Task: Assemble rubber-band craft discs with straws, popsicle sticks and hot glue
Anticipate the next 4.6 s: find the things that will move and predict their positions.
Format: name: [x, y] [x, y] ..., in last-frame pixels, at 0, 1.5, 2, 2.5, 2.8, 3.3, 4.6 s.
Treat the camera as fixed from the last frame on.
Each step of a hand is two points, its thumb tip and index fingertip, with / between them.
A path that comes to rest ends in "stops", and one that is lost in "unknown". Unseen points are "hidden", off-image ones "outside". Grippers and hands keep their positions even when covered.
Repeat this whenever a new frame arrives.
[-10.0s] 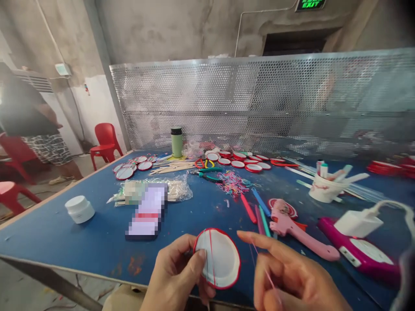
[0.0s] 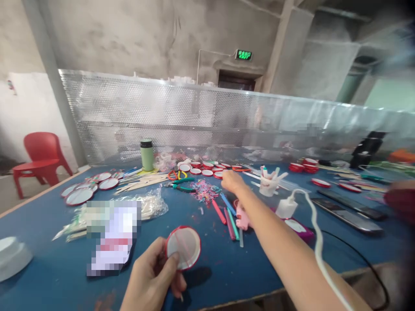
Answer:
red jar lid with white inside: [184, 248] hidden hidden [205, 270] [210, 277] [209, 278] [197, 259]
pink rubber band: [185, 248] hidden hidden [205, 270] [210, 278] [210, 276] [199, 259]
light blue rubber band: hidden [214, 280] [230, 273] [247, 265] [221, 253] [215, 271] hidden

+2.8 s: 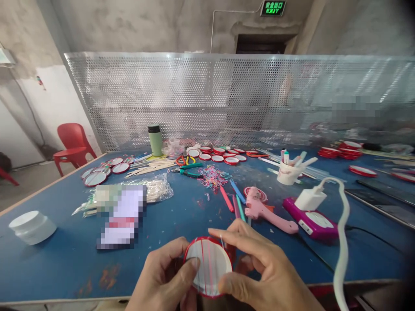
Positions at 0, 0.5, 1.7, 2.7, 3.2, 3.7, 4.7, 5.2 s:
red jar lid with white inside: [208, 266] [207, 267] [197, 246] [199, 268] [189, 245] [196, 249] [201, 234] [199, 238]
pink rubber band: [209, 266] [209, 265] [198, 246] [199, 268] [191, 245] [199, 249] hidden hidden
light blue rubber band: [222, 244] [214, 262] hidden hidden hidden hidden [191, 237] [191, 238]
left hand: [204, 256]/[200, 274] [202, 257]/[201, 275] [189, 243]/[192, 249] [192, 257]/[194, 276] [183, 240]/[184, 257] [193, 242]/[190, 259] [181, 232]/[190, 231] [175, 232]/[188, 226]
right hand: [216, 283]/[207, 232] [204, 279]/[198, 244] [218, 268]/[210, 248] [219, 261]/[213, 245] unknown

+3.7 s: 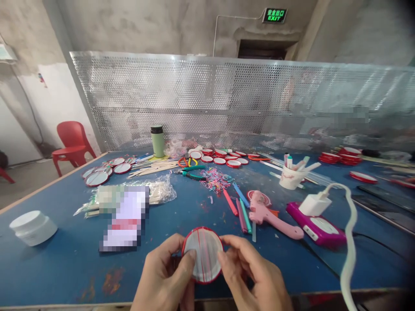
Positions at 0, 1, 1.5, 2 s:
red jar lid with white inside: [203, 255] [208, 240] [206, 244] [214, 241]
light blue rubber band: hidden [198, 242] [198, 243] [207, 244]
left hand: [200, 248]/[196, 265] [187, 237]/[196, 236] [181, 237]/[194, 230] [189, 241]/[203, 234]
right hand: [218, 256]/[215, 249] [228, 243]/[223, 242] unknown

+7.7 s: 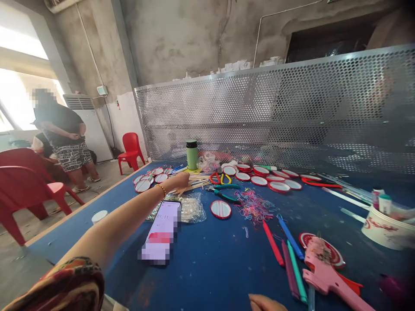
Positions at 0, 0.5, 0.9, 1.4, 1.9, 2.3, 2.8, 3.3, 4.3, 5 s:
wooden popsicle stick: hidden hidden hidden [186, 168] [273, 295] [256, 280] [241, 270] [239, 268] [241, 287] [226, 297]
red marker pen: [273, 244] [273, 244] [273, 244] [273, 244] [273, 244] [273, 244] [266, 244] [301, 258] outside outside

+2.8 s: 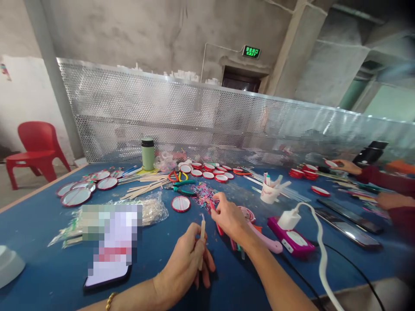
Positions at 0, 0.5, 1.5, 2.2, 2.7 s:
wooden popsicle stick: [202, 244] [201, 243] [204, 256] [193, 269] [195, 273]
red marker pen: [216, 219] [239, 215] [236, 257] [233, 279] [227, 281]
left hand: [208, 236]/[207, 242] [209, 230]/[205, 238] [212, 238]/[213, 250] [200, 251]/[202, 269] [204, 255]/[203, 270]
right hand: [215, 209]/[213, 202] [230, 214]/[225, 202] [223, 244]/[217, 239] [218, 263]/[212, 257] [216, 262]/[209, 258]

